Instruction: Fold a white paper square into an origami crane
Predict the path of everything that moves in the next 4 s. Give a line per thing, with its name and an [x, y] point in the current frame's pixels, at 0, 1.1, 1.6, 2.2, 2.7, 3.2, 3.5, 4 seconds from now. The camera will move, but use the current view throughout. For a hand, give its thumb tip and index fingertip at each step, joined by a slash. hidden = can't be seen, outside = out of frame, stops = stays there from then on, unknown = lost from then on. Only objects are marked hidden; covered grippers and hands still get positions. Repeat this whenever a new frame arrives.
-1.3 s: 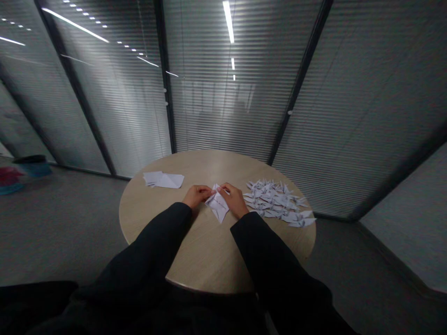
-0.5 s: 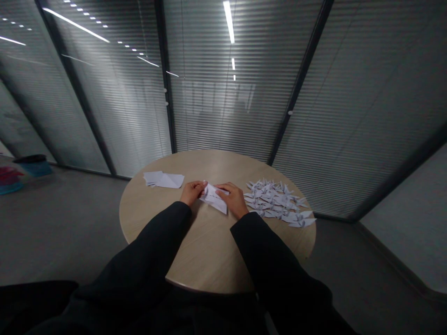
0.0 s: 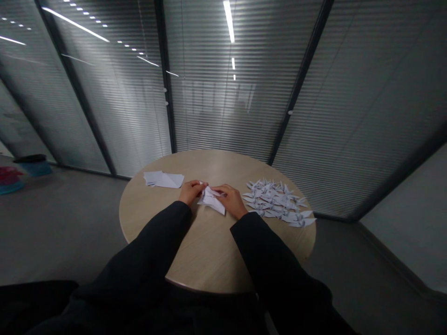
left hand: [209, 184]/[205, 188] [211, 186]/[214, 187] [215, 196]/[215, 192] [212, 188]/[210, 189] [211, 185]/[207, 192] [211, 183]/[209, 187] [214, 188]/[212, 189] [203, 179]/[202, 183]
right hand: [216, 195]/[210, 190] [219, 189]/[221, 195] [216, 192]/[218, 192] [218, 191]/[219, 191] [218, 190]/[218, 188] [217, 192]/[213, 190] [216, 194]/[212, 193] [216, 192]/[218, 187]

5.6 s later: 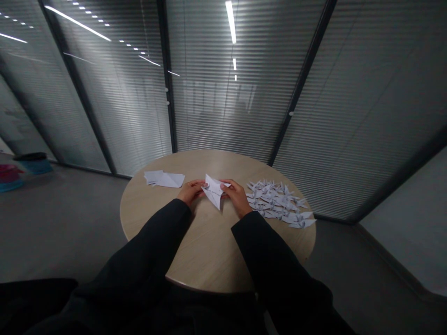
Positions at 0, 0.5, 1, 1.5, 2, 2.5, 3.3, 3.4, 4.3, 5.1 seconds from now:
white creased origami paper: [214, 191] [216, 186] [215, 180] [213, 178] [214, 179] [214, 177] [215, 177] [215, 177] [217, 177] [214, 175]
left hand: [208, 186]/[206, 182] [204, 176]/[206, 171] [208, 183]/[207, 176] [208, 183]/[206, 176] [207, 182]/[206, 174] [205, 181]/[204, 173] [204, 178]/[203, 175] [204, 179]/[203, 175] [202, 178]/[202, 174] [198, 174]/[197, 172]
right hand: [221, 185]/[219, 182] [224, 183]/[223, 180] [227, 180]/[224, 177] [227, 182]/[227, 175] [225, 184]/[225, 177] [227, 182]/[227, 176] [229, 181]/[229, 178] stops

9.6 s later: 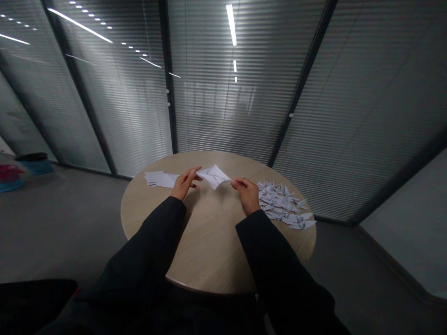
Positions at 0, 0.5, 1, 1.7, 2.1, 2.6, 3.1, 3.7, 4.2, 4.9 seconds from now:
white creased origami paper: [214, 176] [215, 177] [216, 180] [215, 194] [213, 195] [218, 187] [218, 184] stops
left hand: [196, 172]/[200, 169] [204, 180]/[203, 176] [202, 178]/[204, 177] [210, 188]/[206, 174] [208, 186]/[205, 172] [202, 176]/[203, 167] [207, 185]/[209, 178] [205, 182]/[205, 177] [203, 180]/[202, 177] [207, 186]/[207, 177]
right hand: [232, 181]/[232, 181] [229, 183]/[232, 177] [226, 184]/[227, 183] [226, 185]/[223, 175] [222, 190]/[220, 187] [228, 183]/[228, 182] [230, 182]/[230, 179] [229, 183]/[229, 181] [232, 180]/[232, 179] [229, 183]/[229, 181]

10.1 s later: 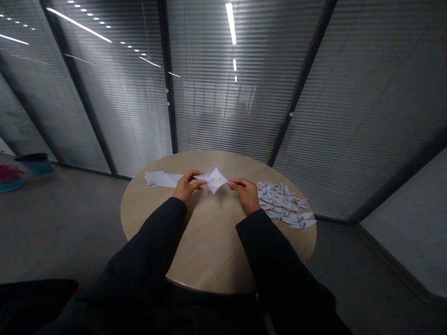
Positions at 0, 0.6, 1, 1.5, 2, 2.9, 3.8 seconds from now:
white creased origami paper: [215, 180] [214, 184] [216, 184] [217, 186] [217, 191] [212, 184] [213, 185]
left hand: [206, 181]/[201, 177] [209, 183]/[205, 183] [207, 182]/[203, 173] [211, 186]/[207, 181] [213, 191]/[210, 185] [210, 185]/[210, 182] [209, 185]/[210, 181]
right hand: [229, 182]/[229, 181] [223, 186]/[223, 186] [224, 185]/[224, 185] [228, 181]/[223, 182] [221, 192]/[221, 184] [217, 192]/[215, 190] [220, 189]/[218, 183]

